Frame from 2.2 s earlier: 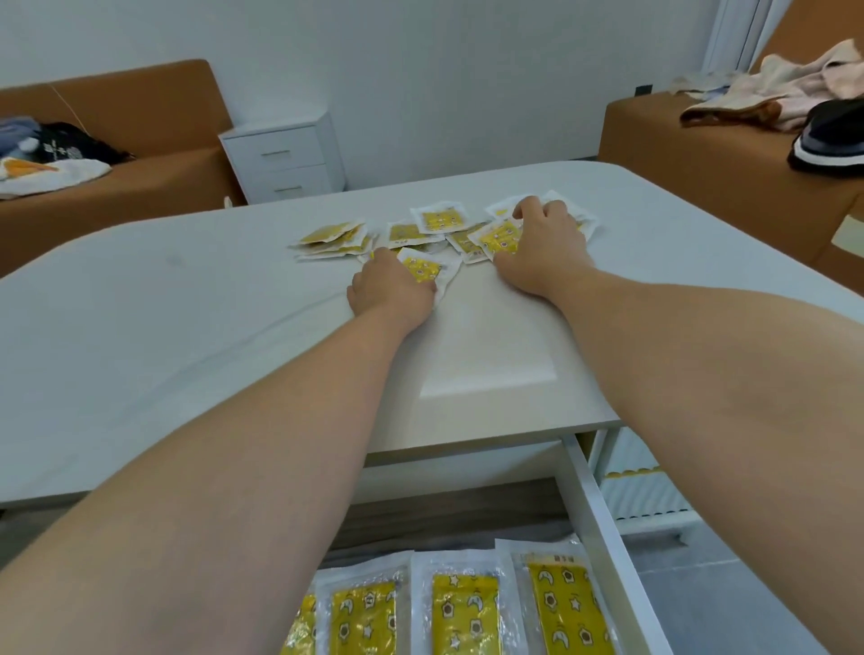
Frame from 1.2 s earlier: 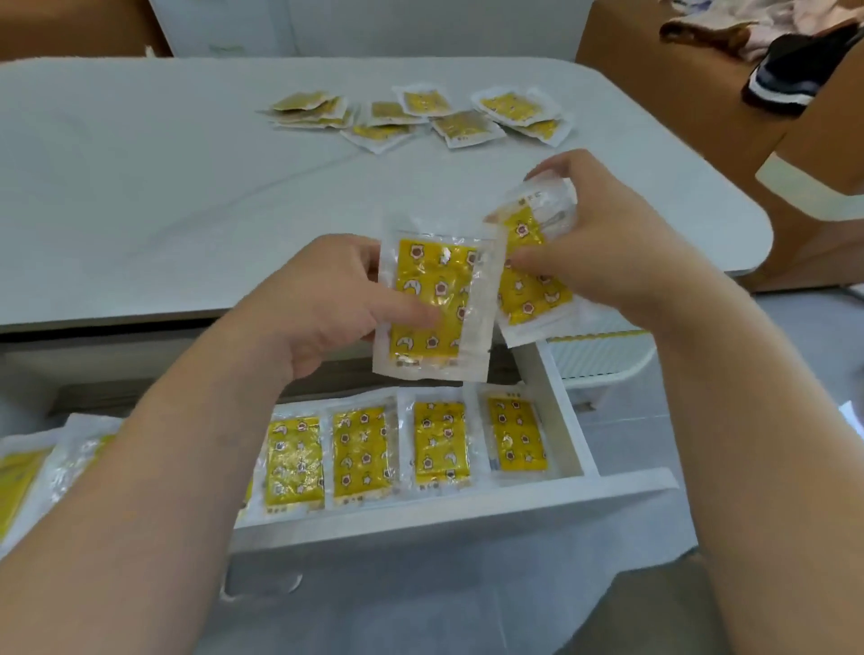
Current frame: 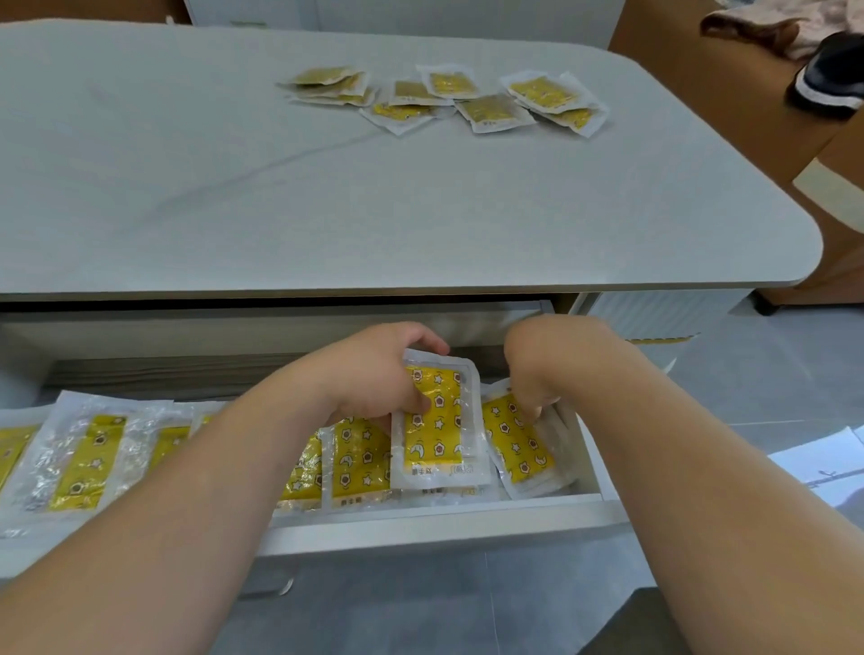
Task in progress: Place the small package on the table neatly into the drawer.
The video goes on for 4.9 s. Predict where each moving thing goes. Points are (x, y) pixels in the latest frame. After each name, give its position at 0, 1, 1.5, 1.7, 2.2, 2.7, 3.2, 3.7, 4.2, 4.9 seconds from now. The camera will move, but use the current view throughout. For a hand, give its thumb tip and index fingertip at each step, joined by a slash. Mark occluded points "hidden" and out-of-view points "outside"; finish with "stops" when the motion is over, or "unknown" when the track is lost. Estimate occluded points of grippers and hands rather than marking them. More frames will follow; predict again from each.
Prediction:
yellow patterned sachet: (439, 419) (469, 435) (479, 437) (482, 424) stops
yellow patterned sachet: (520, 436) (534, 440) (541, 440) (537, 424) stops
yellow patterned sachet: (321, 77) (321, 77) (321, 77) (321, 77) (321, 77) (321, 77) (326, 62) (342, 88) (358, 111) (323, 308)
yellow patterned sachet: (543, 92) (543, 92) (543, 92) (543, 92) (543, 92) (543, 92) (526, 90) (522, 94) (516, 95) (388, 185)
left hand: (431, 406)/(453, 351) (453, 427)/(479, 358) (438, 401)/(483, 364) (459, 352)/(484, 343) (391, 147)/(396, 122) (399, 104)/(349, 55) (394, 100)/(334, 77) (365, 106)/(315, 94) (376, 127)/(313, 84) (312, 303)/(330, 284)
right hand: (530, 411)/(524, 383) (528, 386)/(516, 380) (530, 374)/(503, 367) (515, 346)/(506, 353) (555, 161)/(553, 132) (523, 105)/(544, 66) (527, 106)/(548, 94) (525, 110)/(553, 98) (515, 112)/(541, 76) (374, 205)/(410, 117)

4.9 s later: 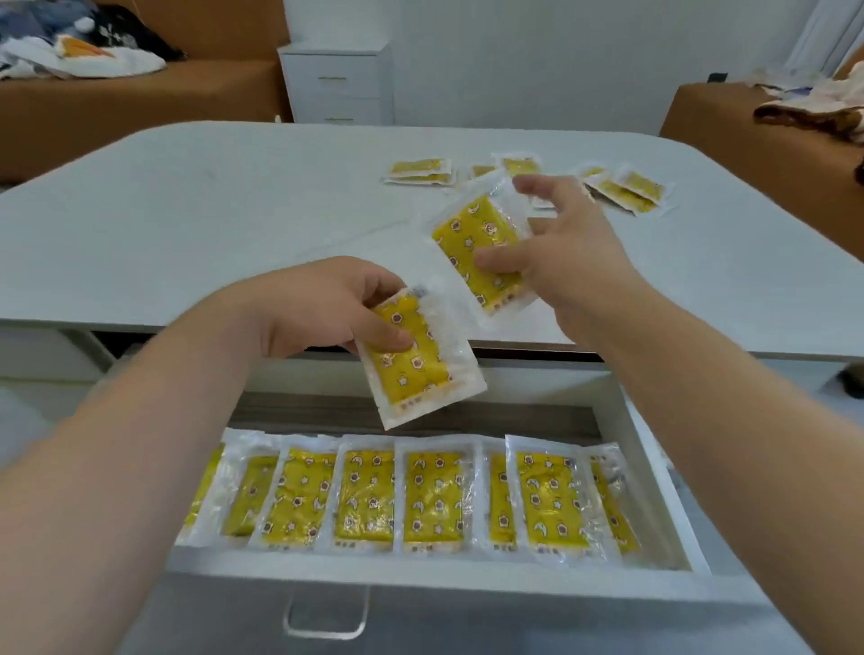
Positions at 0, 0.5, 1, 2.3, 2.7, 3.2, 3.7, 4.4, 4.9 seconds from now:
yellow patterned sachet: (412, 354) (334, 480) (324, 488) (329, 483) stops
yellow patterned sachet: (482, 250) (396, 405) (386, 470) (386, 479) stops
yellow patterned sachet: (419, 166) (419, 166) (419, 166) (419, 166) (424, 169) (431, 172) (415, 176) (427, 188) (401, 247)
yellow patterned sachet: (622, 196) (622, 196) (622, 196) (622, 196) (605, 191) (586, 186) (590, 192) (584, 191) (575, 185)
left hand: (410, 347)/(424, 332) (351, 463)/(374, 427) (321, 465)/(336, 433) (456, 233)/(447, 218) (466, 193)/(438, 159) (460, 185)/(418, 173) (425, 187)/(408, 181) (422, 162)/(409, 181) (382, 217)/(376, 216)
right hand: (471, 266)/(505, 196) (397, 416)/(373, 340) (398, 438)/(392, 414) (550, 232)/(551, 210) (588, 185)/(627, 169) (586, 179)/(621, 183) (594, 188)/(627, 191) (595, 197)/(612, 175) (583, 208)/(584, 179)

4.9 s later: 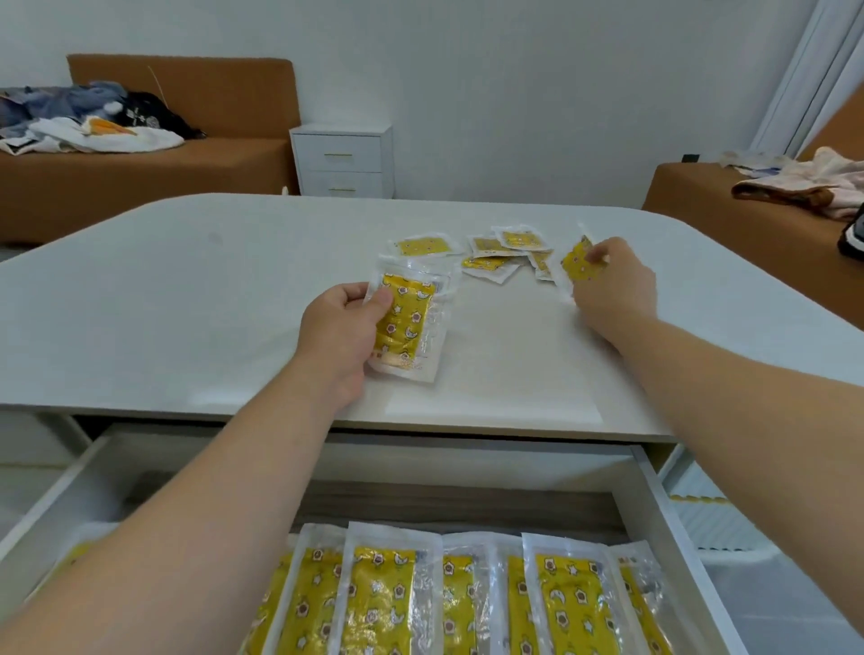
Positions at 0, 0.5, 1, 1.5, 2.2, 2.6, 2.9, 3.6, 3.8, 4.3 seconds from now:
yellow patterned sachet: (405, 321) (280, 390) (169, 588) (171, 617) (166, 612) stops
yellow patterned sachet: (581, 262) (397, 332) (307, 440) (265, 589) (251, 609) stops
yellow patterned sachet: (424, 246) (424, 246) (424, 246) (424, 246) (424, 246) (424, 246) (424, 246) (402, 246) (435, 245) (432, 259)
yellow patterned sachet: (590, 293) (590, 293) (590, 293) (590, 293) (590, 293) (590, 293) (590, 293) (574, 270) (576, 269) hidden
left hand: (388, 293)/(381, 292) (283, 365)/(298, 344) (154, 554)/(223, 513) (176, 580)/(204, 525) (187, 542)/(215, 516) (235, 477)/(264, 476) (364, 334)/(367, 340) (483, 279)/(457, 245) (460, 258)/(430, 238) (437, 266)/(415, 252)
right hand: (589, 283)/(588, 255) (397, 333)/(432, 309) (326, 413)/(302, 349) (283, 522)/(260, 517) (268, 566)/(291, 525) (311, 461)/(306, 470) (472, 322)/(451, 302) (569, 276)/(593, 259) (570, 278)/(594, 261) (579, 283)/(598, 278)

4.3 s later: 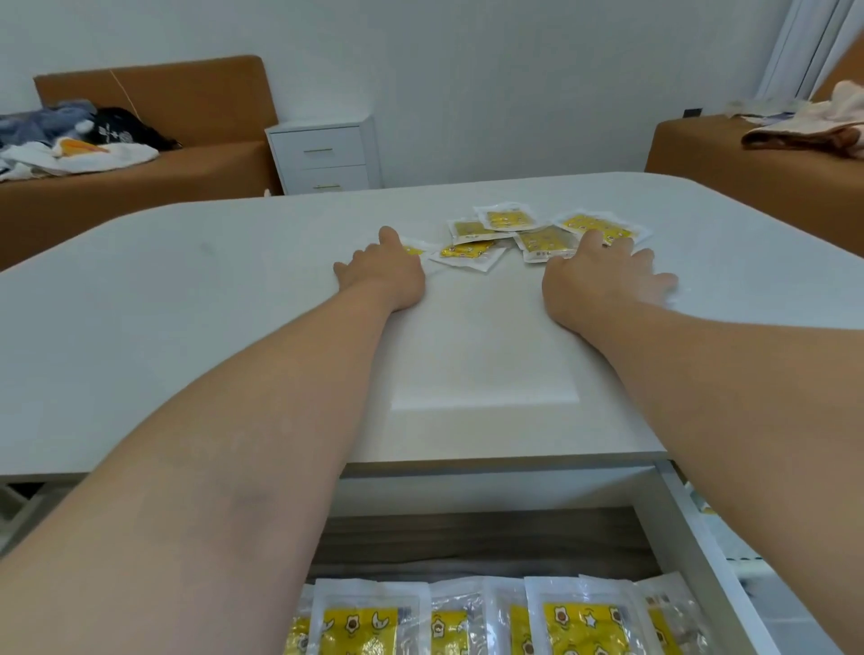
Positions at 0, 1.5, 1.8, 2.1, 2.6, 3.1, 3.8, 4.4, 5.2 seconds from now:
yellow patterned sachet: (413, 251) (16, 600) outside outside outside outside hidden hidden hidden
yellow patterned sachet: hidden (30, 606) outside outside outside outside hidden hidden hidden
yellow patterned sachet: (467, 251) (467, 251) (467, 251) (467, 251) (467, 251) (467, 251) (467, 251) (497, 248) (450, 269)
yellow patterned sachet: (597, 227) (597, 227) (597, 227) (597, 227) (597, 227) (597, 227) (597, 227) (583, 223) (595, 251)
left hand: (410, 259)/(386, 245) outside/(86, 508) outside/(61, 573) outside/(45, 603) outside/(4, 608) outside/(53, 569) (460, 299)/(455, 289) (510, 244)/(479, 235) (442, 275)/(425, 244)
right hand: (573, 263)/(597, 254) (133, 466)/(137, 400) (120, 568)/(78, 532) (159, 649)/(74, 568) outside (49, 609)/(85, 576) (546, 284)/(531, 262) (588, 234)/(604, 238) (603, 237)/(641, 202)

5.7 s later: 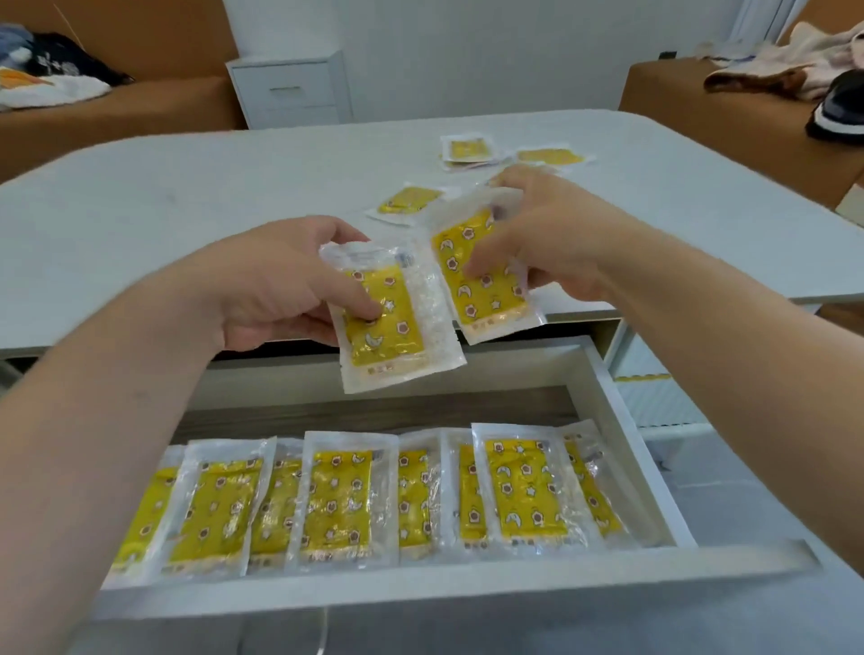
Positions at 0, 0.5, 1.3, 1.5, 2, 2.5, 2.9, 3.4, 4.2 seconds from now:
yellow patterned sachet: (387, 316) (426, 467) (468, 491) stops
yellow patterned sachet: (481, 267) (555, 435) (568, 486) stops
yellow patterned sachet: (409, 201) (409, 201) (409, 201) (409, 201) (444, 193) (422, 218) (368, 254) (318, 450) (285, 487)
yellow patterned sachet: (507, 172) (507, 172) (507, 172) (507, 172) (496, 179) (507, 195) (468, 239) (418, 398) (389, 499)
left hand: (377, 317)/(384, 269) (429, 436)/(442, 415) (480, 456)/(470, 402) (478, 308)/(476, 310) (441, 198)/(429, 213) (409, 228)/(390, 192) (371, 242)/(367, 238) (334, 423)/(358, 402) (285, 458)/(288, 442)
right hand: (467, 282)/(464, 229) (553, 425)/(508, 401) (557, 429)/(516, 409) (567, 329)/(546, 373) (492, 189)/(511, 185) (498, 200)/(529, 164) (452, 239)/(459, 226) (407, 408)/(390, 372) (379, 500)/(381, 451)

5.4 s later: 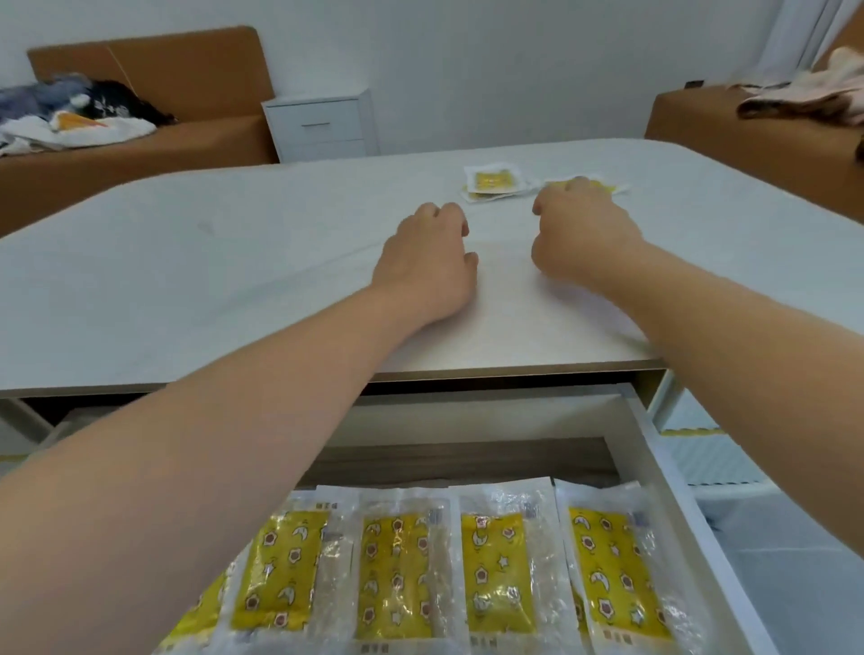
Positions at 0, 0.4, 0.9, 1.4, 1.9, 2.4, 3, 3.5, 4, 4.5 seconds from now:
yellow patterned sachet: (494, 178) (494, 178) (497, 175) (510, 217) (451, 274) (231, 396) (96, 577) (71, 589) (70, 581) hidden
yellow patterned sachet: (601, 188) (574, 187) (550, 187) (542, 217) (532, 251) (321, 387) (154, 586) (135, 612) (152, 598) hidden
left hand: (473, 251)/(462, 230) (510, 217)/(489, 189) (499, 200)/(489, 201) (490, 201)/(478, 199) (445, 267)/(433, 228) (228, 350)/(248, 327) (85, 531)/(130, 513) (124, 522)/(173, 489) (231, 309)/(233, 317) (366, 239)/(360, 245)
right hand: (556, 234)/(547, 211) (531, 205)/(559, 176) (547, 187)/(572, 187) (557, 187)/(582, 195) (517, 233)/(541, 196) (315, 349)/(313, 327) (188, 520)/(168, 476) (159, 572)/(152, 507) (329, 263)/(291, 250) (458, 199)/(489, 190)

